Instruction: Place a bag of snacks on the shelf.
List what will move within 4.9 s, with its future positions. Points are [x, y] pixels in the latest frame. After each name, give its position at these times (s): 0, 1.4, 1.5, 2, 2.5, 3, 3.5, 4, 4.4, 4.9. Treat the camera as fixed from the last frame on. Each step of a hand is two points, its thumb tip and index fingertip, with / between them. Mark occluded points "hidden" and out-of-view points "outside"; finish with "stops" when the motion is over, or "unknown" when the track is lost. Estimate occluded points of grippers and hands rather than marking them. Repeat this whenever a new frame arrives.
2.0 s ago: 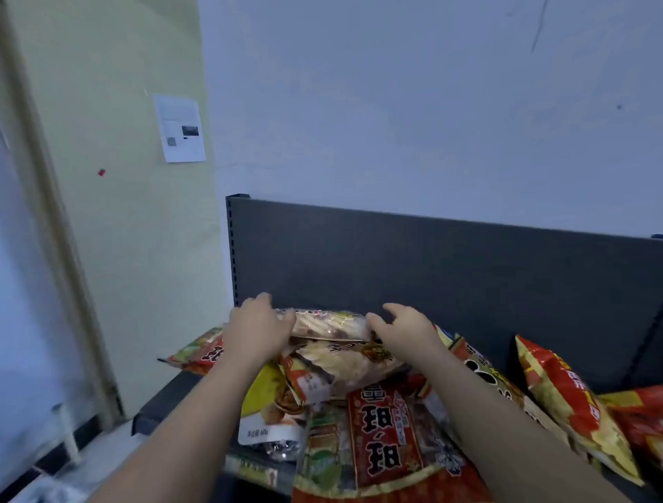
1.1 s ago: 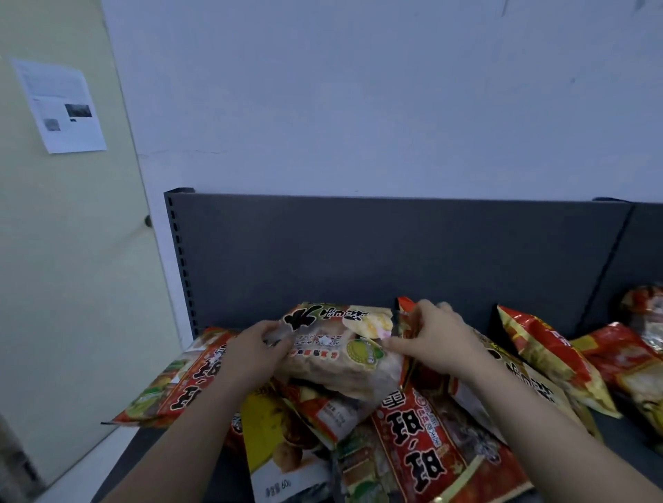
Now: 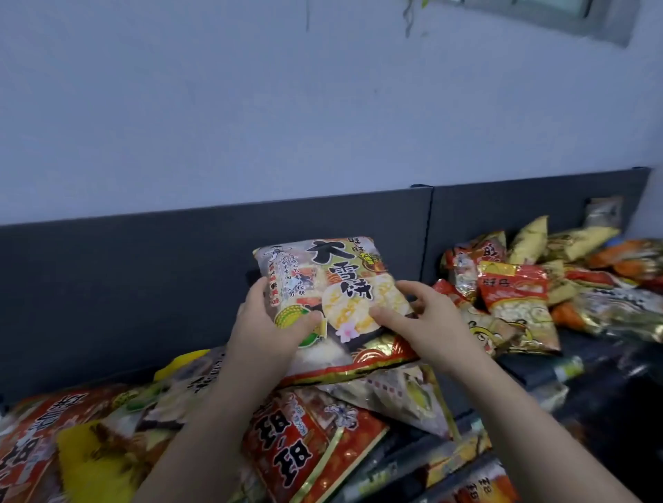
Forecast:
white and gold snow rice cracker bag: [331, 304] outside outside outside outside outside outside outside outside outside
yellow and white walnut pouch: hidden hidden hidden hidden outside outside outside [660, 239] [646, 199] outside
red Wangzai mini bun bag: hidden hidden hidden hidden hidden outside outside outside [654, 219] [660, 208]
left hand: [319, 311]/[274, 272] outside outside outside outside outside/[658, 254] outside outside [655, 208]/[647, 207] outside/[662, 196]
right hand: [371, 306]/[388, 282] outside outside outside outside outside outside outside outside outside

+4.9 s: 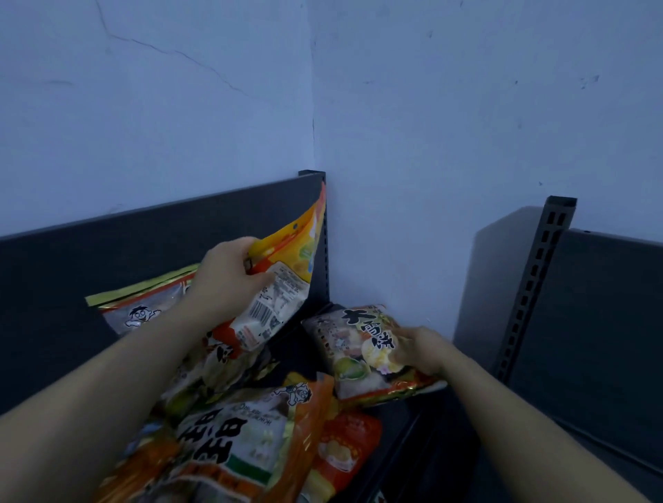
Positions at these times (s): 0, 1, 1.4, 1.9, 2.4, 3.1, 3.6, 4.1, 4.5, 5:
white and gold snow rice cracker bag: [365, 351] [355, 335] [355, 335] [355, 335] [355, 335] hidden hidden hidden hidden hidden
yellow and white walnut pouch: [290, 244] [399, 383] [397, 390] [364, 313] [233, 441] hidden hidden hidden hidden hidden
red Wangzai mini bun bag: [264, 301] [366, 431] [342, 413] [333, 399] outside hidden hidden hidden hidden hidden
left hand: [277, 269]/[267, 266] [329, 361]/[295, 352] [328, 345]/[316, 344] [308, 257]/[328, 279] outside unknown
right hand: [390, 356]/[391, 329] [411, 383]/[411, 364] [397, 369]/[402, 363] [385, 301]/[396, 279] [264, 398]/[265, 390] unknown

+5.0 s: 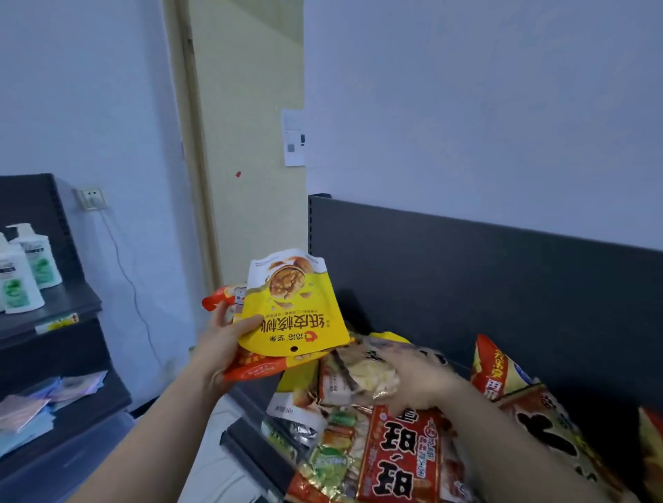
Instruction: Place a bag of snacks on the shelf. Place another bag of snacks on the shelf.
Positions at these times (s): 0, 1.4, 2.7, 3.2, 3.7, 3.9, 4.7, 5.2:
white and gold snow rice cracker bag: [363, 375] [356, 328] [364, 344] [364, 344] [364, 344] hidden hidden hidden
yellow and white walnut pouch: [290, 304] hidden [419, 405] hidden hidden hidden hidden hidden
red Wangzai mini bun bag: [254, 358] [377, 394] [377, 394] [377, 394] hidden hidden hidden hidden
red and clear Want Want cracker bag: hidden [289, 326] [358, 276] [528, 338] hidden hidden hidden hidden
left hand: [264, 318]/[240, 297] [285, 331]/[277, 338] [303, 261]/[308, 260] [486, 332]/[456, 275] unknown
right hand: [383, 413]/[372, 347] [387, 368]/[387, 327] [423, 278]/[415, 278] [630, 368]/[610, 356] unknown

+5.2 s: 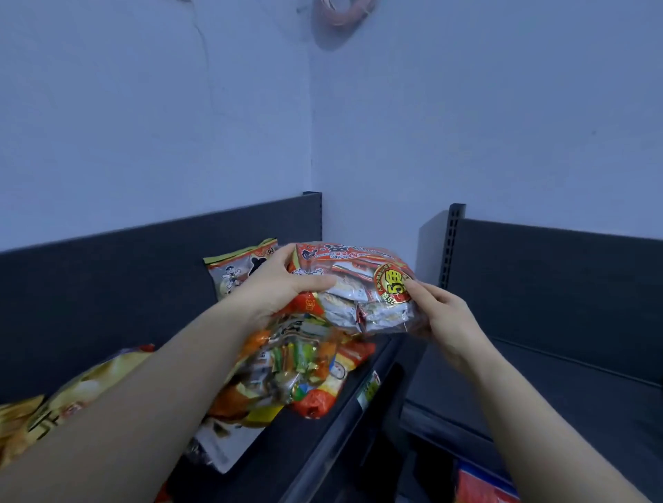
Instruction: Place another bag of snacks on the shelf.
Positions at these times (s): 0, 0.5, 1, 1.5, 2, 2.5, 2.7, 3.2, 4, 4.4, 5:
red and clear Want Want cracker bag: [354, 287] [376, 251] [370, 271] [378, 290] stops
orange and white senbei bag: [280, 363] [280, 363] [280, 363] [301, 359] [305, 347] [303, 327] [300, 329] [316, 360] [345, 401] stops
red Wangzai mini bun bag: [334, 375] [334, 375] [334, 375] [334, 375] [327, 376] [311, 376] [316, 390] [384, 312] [294, 354] [292, 355] [306, 349]
yellow and white walnut pouch: [233, 434] [233, 434] [233, 434] [233, 434] [233, 434] [233, 434] [233, 434] [233, 434] [231, 424] [232, 429] [278, 349]
left hand: [344, 282]/[310, 246] [347, 262]/[311, 243] [340, 288]/[318, 277] [338, 304]/[313, 293] [327, 380]/[316, 335] [280, 344]/[286, 334] [267, 338]/[275, 331] [312, 400]/[317, 378] [223, 444]/[192, 450] [227, 437]/[219, 446] [199, 340]/[199, 339]
right hand: [404, 282]/[394, 288] [386, 258]/[385, 259] [372, 290]/[372, 273] [347, 293]/[345, 285] [351, 359]/[350, 343] [330, 375]/[334, 362] [343, 368]/[341, 356] [404, 300]/[403, 289] [298, 385]/[304, 333] [296, 385]/[302, 331] [325, 313]/[316, 331]

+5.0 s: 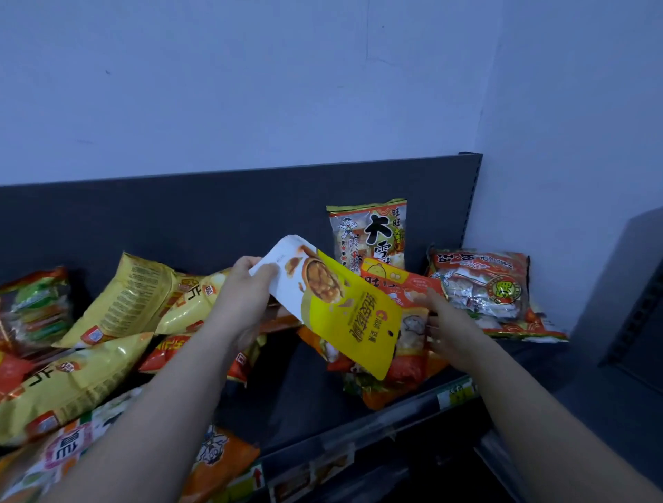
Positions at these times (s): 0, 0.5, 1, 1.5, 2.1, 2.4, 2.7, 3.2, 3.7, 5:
red Wangzai mini bun bag: [404, 322] [417, 307] [425, 325] [390, 271] outside hidden hidden hidden hidden hidden
yellow and white walnut pouch: [334, 301] [377, 319] [382, 322] [340, 282] outside hidden hidden hidden hidden hidden
left hand: [275, 269]/[277, 269] [373, 312]/[355, 318] [378, 321]/[366, 318] [335, 288]/[315, 285] outside unknown
right hand: [420, 289]/[409, 305] [406, 330]/[422, 309] [411, 312]/[429, 292] [380, 266]/[397, 228] outside unknown

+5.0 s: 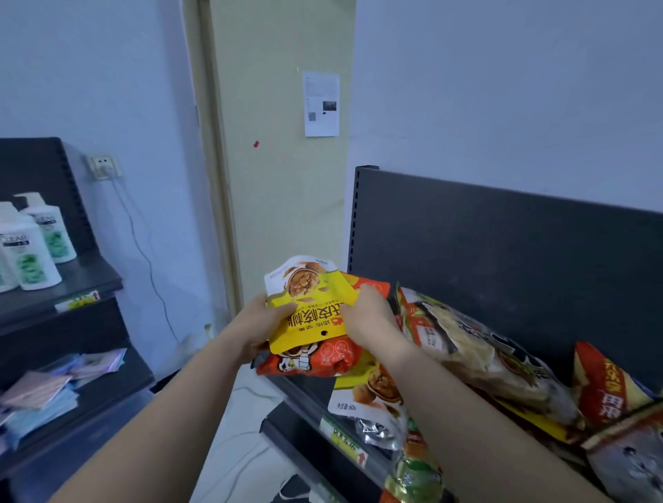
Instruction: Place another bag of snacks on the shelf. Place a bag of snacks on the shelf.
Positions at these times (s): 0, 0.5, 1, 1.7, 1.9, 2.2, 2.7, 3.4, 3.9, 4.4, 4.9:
white and gold snow rice cracker bag: [482, 355] [482, 355] [482, 355] [442, 340] [450, 342] [467, 347] [455, 312] outside hidden hidden hidden
red Wangzai mini bun bag: [316, 351] [296, 354] [307, 339] [307, 339] [307, 339] [307, 339] [307, 339] [307, 339] hidden hidden hidden
yellow and white walnut pouch: [308, 301] [325, 338] [372, 317] [380, 316] [356, 311] [356, 311] [356, 311] [356, 311] hidden hidden hidden
left hand: [298, 305]/[296, 302] [312, 337]/[305, 325] [353, 310]/[348, 294] [357, 277]/[355, 286] [412, 281]/[389, 278] [434, 312]/[410, 285] [425, 288]/[394, 261] [591, 371]/[576, 324] unknown
right hand: [348, 302]/[354, 301] [333, 342]/[343, 334] [357, 313]/[362, 307] [456, 314]/[486, 310] [455, 329]/[515, 347] [454, 330]/[497, 350] [446, 299]/[540, 317] outside unknown

